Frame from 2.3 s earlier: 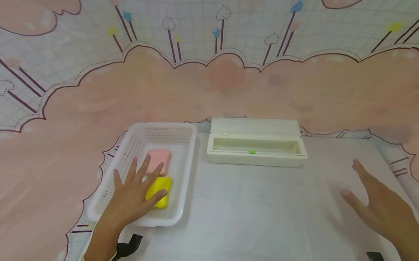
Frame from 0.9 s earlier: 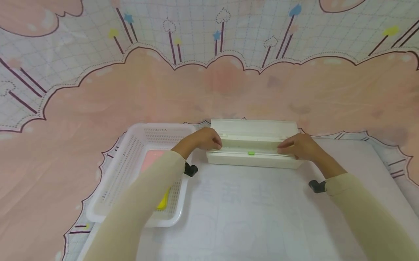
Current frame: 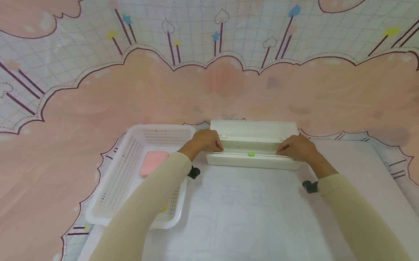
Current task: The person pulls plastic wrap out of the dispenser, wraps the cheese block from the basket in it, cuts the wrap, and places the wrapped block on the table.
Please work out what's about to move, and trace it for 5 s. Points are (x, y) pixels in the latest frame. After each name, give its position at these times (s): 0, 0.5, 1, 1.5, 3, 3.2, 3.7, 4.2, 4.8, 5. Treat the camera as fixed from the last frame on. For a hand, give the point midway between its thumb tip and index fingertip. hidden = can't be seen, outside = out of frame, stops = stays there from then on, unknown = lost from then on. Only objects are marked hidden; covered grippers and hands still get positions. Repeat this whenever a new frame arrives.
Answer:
clear plastic wrap sheet: hidden (252, 148) (253, 149) (258, 149) (260, 149) (263, 149) (265, 148) (263, 146) (256, 145) (253, 145)
left hand: (217, 152) (218, 152) (219, 151) (225, 152) (238, 151) (244, 153) (244, 152) (235, 147) (217, 142) (213, 146)
right hand: (272, 154) (274, 153) (278, 145) (281, 142) (275, 145) (275, 145) (277, 145) (281, 143) stops

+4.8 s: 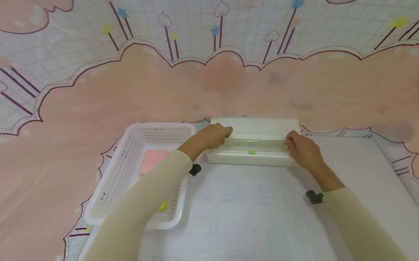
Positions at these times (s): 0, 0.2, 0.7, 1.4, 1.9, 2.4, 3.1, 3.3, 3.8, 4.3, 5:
clear plastic wrap sheet: (257, 143) (255, 143) (255, 145) (257, 144) (257, 143) (260, 134) (265, 133) (266, 133) (272, 134) (273, 156) (263, 206)
left hand: (218, 140) (213, 144) (216, 144) (215, 141) (215, 138) (216, 125) (214, 123) (212, 120) (209, 120) (206, 154) (207, 244)
right hand: (282, 140) (283, 142) (287, 148) (295, 144) (299, 142) (307, 131) (328, 125) (332, 125) (354, 128) (356, 164) (334, 243)

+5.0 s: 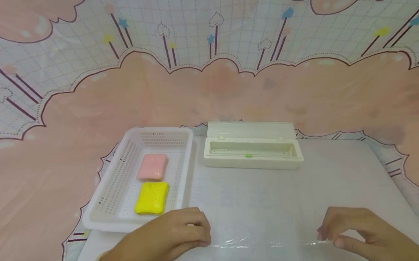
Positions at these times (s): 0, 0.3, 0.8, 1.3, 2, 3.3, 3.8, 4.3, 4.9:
yellow cheese block: (152, 198) (152, 198) (152, 198) (152, 198) (152, 198) (152, 198) (149, 199) (148, 199) (150, 189)
left hand: (204, 244) (201, 257) (209, 259) (206, 257) (205, 257) (146, 191) (146, 190) (143, 192) (139, 185)
right hand: (327, 241) (307, 256) outside (295, 259) (294, 260) (278, 243) stops

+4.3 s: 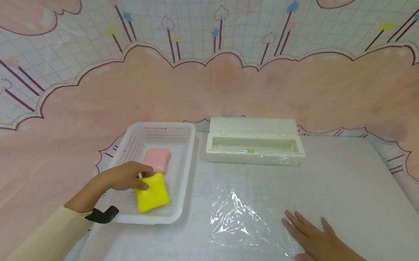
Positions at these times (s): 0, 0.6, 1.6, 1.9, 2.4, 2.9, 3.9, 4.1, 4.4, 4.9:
yellow cheese block: (152, 192) (154, 182) (249, 205) (257, 208) stops
clear plastic wrap sheet: (253, 207) (253, 207) (253, 207) (253, 207) (253, 207) (253, 207) (255, 200) (254, 199) (254, 197) (255, 190)
left hand: (146, 186) (143, 179) (233, 209) (241, 212) (240, 212) (240, 213) (226, 244) (224, 242) (222, 236) (220, 217)
right hand: (280, 237) (280, 236) (281, 238) (281, 239) (282, 239) (283, 238) (288, 254) (287, 253) (286, 248) (287, 223)

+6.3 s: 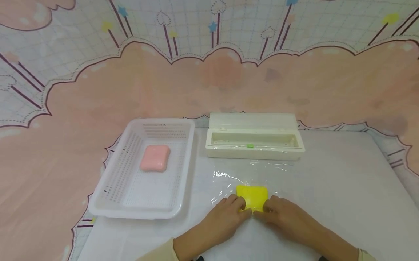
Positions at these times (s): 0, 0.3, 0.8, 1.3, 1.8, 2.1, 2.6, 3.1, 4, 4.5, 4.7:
yellow cheese block: (252, 199) (251, 198) (254, 204) (254, 185) (252, 174) (251, 170) (250, 170) (249, 169) (257, 155) (258, 142) (260, 142)
clear plastic wrap sheet: (253, 182) (252, 181) (253, 181) (253, 174) (252, 169) (251, 166) (245, 167) (244, 167) (247, 155) (246, 142) (248, 142)
left hand: (240, 214) (242, 211) (243, 210) (241, 177) (239, 166) (226, 162) (205, 159) (216, 160) (224, 156) (246, 147) (240, 149)
right hand: (255, 219) (254, 215) (254, 213) (252, 180) (254, 167) (254, 163) (252, 164) (252, 173) (261, 155) (262, 141) (263, 140)

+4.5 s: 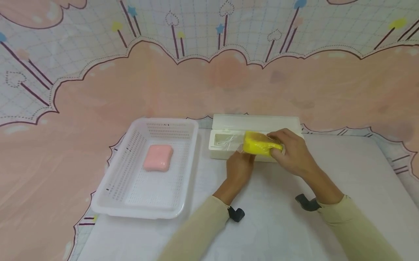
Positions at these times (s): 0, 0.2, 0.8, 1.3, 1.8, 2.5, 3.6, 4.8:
yellow cheese block: (262, 144) (264, 144) (264, 150) (259, 166) (257, 172) (254, 171) (251, 169) (251, 169)
clear plastic wrap sheet: (250, 144) (252, 143) (250, 149) (251, 162) (250, 167) (245, 168) (238, 168) (238, 168)
left hand: (250, 149) (244, 151) (224, 149) (217, 145) (219, 155) (223, 172) (214, 150) (209, 147)
right hand: (266, 142) (267, 142) (267, 148) (262, 167) (259, 174) (254, 175) (247, 156) (223, 145)

